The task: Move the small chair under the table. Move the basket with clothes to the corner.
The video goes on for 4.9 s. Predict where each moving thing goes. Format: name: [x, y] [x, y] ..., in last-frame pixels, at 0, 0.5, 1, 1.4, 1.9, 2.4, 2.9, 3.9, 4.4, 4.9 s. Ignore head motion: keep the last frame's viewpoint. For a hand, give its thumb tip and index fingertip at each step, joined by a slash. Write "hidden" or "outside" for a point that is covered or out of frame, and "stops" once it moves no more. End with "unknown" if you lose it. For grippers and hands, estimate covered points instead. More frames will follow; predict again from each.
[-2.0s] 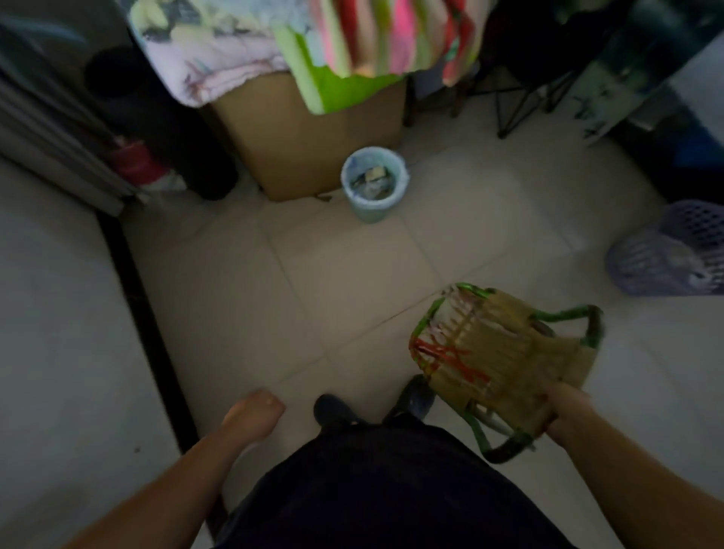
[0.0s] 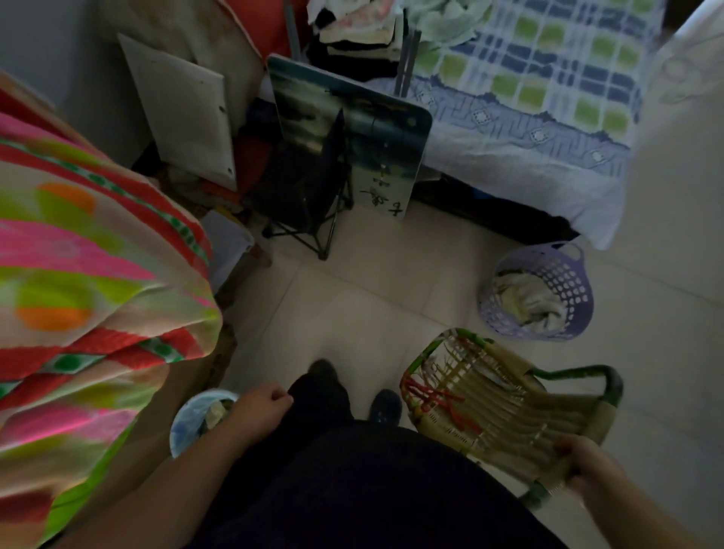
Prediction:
small woven chair with green frame: [503, 410] [460, 314] [422, 227] [403, 209] [402, 208] [408, 211] [401, 213] stops
left hand: [292, 401]/[290, 408] [257, 296]/[258, 306] [288, 225]/[286, 234] [298, 239]/[295, 245] [319, 245]/[317, 252] [331, 220]/[326, 229] [315, 205]/[309, 202] [546, 284]/[538, 287] [540, 236]/[534, 237] [571, 210]/[570, 217]
right hand: [555, 456]/[550, 438] [497, 310]/[501, 307] [443, 207]/[445, 197] [425, 188]/[426, 184] [439, 187]/[440, 181] [458, 190]/[458, 193] [449, 221]/[446, 219] [666, 472]/[660, 475] [703, 324]/[698, 328] outside

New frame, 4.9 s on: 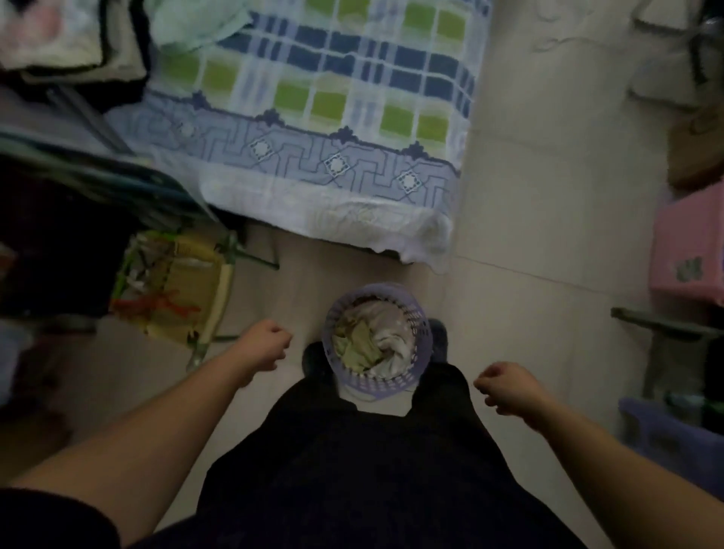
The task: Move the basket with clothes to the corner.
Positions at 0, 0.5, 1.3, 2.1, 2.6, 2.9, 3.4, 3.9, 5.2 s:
purple laundry basket with clothes: [377, 340] [377, 340] [370, 333] [417, 305] [460, 307] [469, 359] outside outside outside
left hand: [288, 336]/[290, 343] [338, 410]/[342, 417] [347, 379]/[361, 385] [323, 334]/[350, 362] [366, 268]/[367, 298] [407, 279]/[398, 295] [511, 440]/[496, 446] outside outside
right hand: [478, 383]/[478, 390] [461, 282]/[468, 284] [382, 284]/[399, 292] [472, 246]/[477, 266] [564, 295]/[547, 315] [567, 407]/[552, 427] outside outside outside

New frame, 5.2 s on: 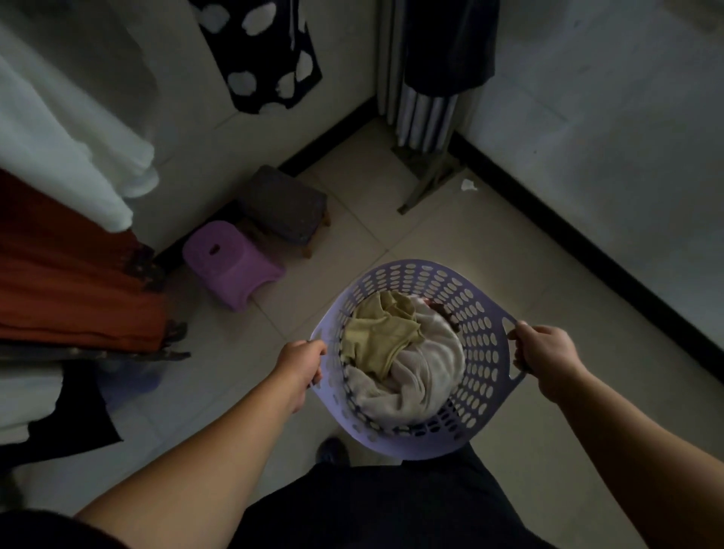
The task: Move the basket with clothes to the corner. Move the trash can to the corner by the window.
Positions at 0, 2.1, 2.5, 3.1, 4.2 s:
purple laundry basket with clothes: [413, 359] hidden hidden [355, 162] [355, 162]

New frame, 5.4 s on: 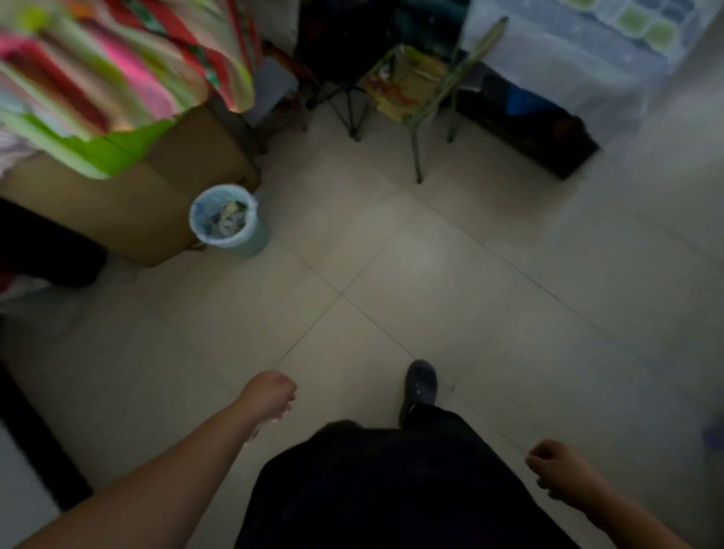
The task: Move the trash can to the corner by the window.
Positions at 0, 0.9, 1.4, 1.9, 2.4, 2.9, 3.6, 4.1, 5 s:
small teal trash can with liner: [228, 220] [228, 220] [228, 220] [225, 214] [229, 212] [210, 195] [34, 263] outside outside
left hand: [289, 391]/[293, 400] [117, 301]/[121, 306] [200, 247]/[203, 247] [227, 271]/[230, 278] [224, 271]/[226, 279] [183, 263]/[191, 268] [42, 409]/[52, 414] outside [23, 410]/[36, 413]
right hand: [530, 463]/[532, 472] [272, 201]/[281, 209] [268, 200]/[270, 203] [239, 212]/[253, 217] [249, 214]/[257, 213] [236, 188]/[245, 190] [60, 238]/[79, 232] outside [4, 370]/[14, 363]

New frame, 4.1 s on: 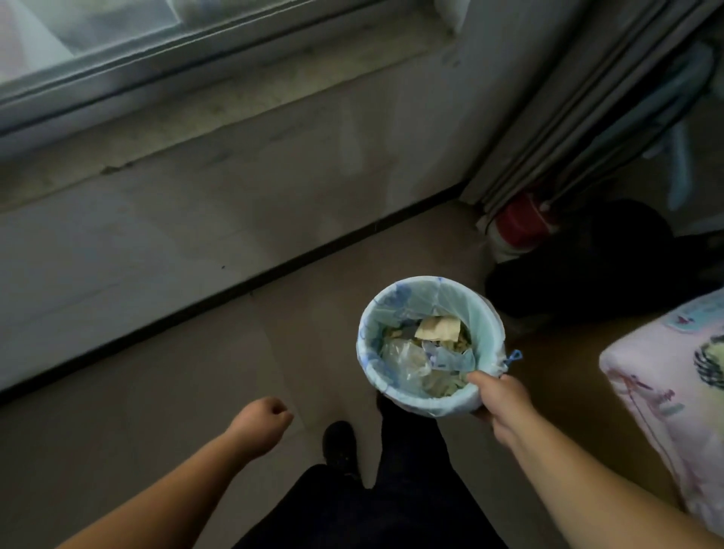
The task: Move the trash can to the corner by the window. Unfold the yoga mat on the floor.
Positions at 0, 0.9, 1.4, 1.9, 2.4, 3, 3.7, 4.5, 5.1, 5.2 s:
small teal trash can with liner: [431, 345] [398, 241] [393, 233] [403, 237] stops
rolled black yoga mat: [583, 263] [583, 263] [583, 263] [583, 263] [583, 263] [583, 263] [583, 263] [606, 257] [620, 247] [618, 254]
left hand: [289, 412]/[288, 422] [358, 306]/[352, 311] [358, 283]/[353, 287] [366, 292]/[358, 298] [383, 283]/[378, 290] [385, 257]/[379, 255] [585, 265]/[582, 254] [591, 272]/[591, 268] [605, 255]/[603, 260] [600, 256]/[602, 263]
right hand: [464, 375]/[470, 375] [411, 264]/[417, 265] [403, 257]/[408, 258] [419, 278]/[423, 284] [483, 299]/[489, 309] [515, 427]/[527, 438] [568, 349]/[588, 362] [549, 316]/[557, 319] [569, 319]/[578, 325] [574, 318]/[576, 323]

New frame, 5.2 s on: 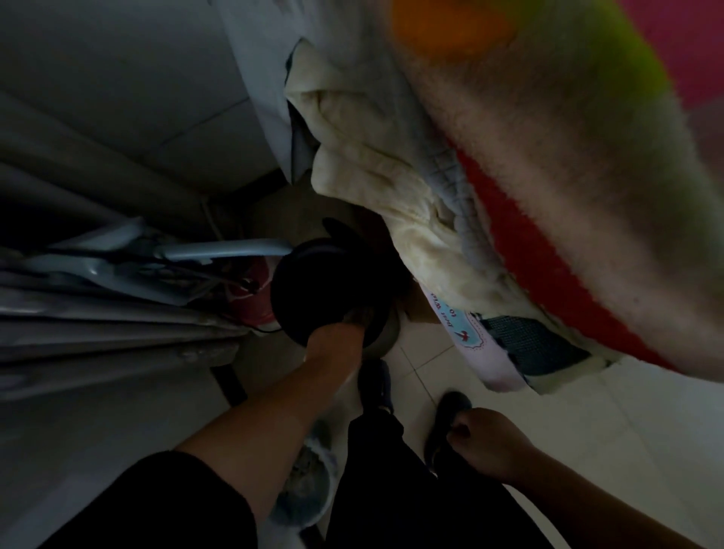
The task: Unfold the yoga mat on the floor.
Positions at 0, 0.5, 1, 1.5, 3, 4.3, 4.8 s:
rolled black yoga mat: [333, 294] [383, 370] [473, 476] outside outside outside outside
left hand: [350, 346]/[353, 331] [381, 432]/[377, 424] [464, 545]/[454, 518] outside outside outside outside
right hand: [450, 431]/[463, 443] [498, 489]/[511, 505] outside outside outside outside outside

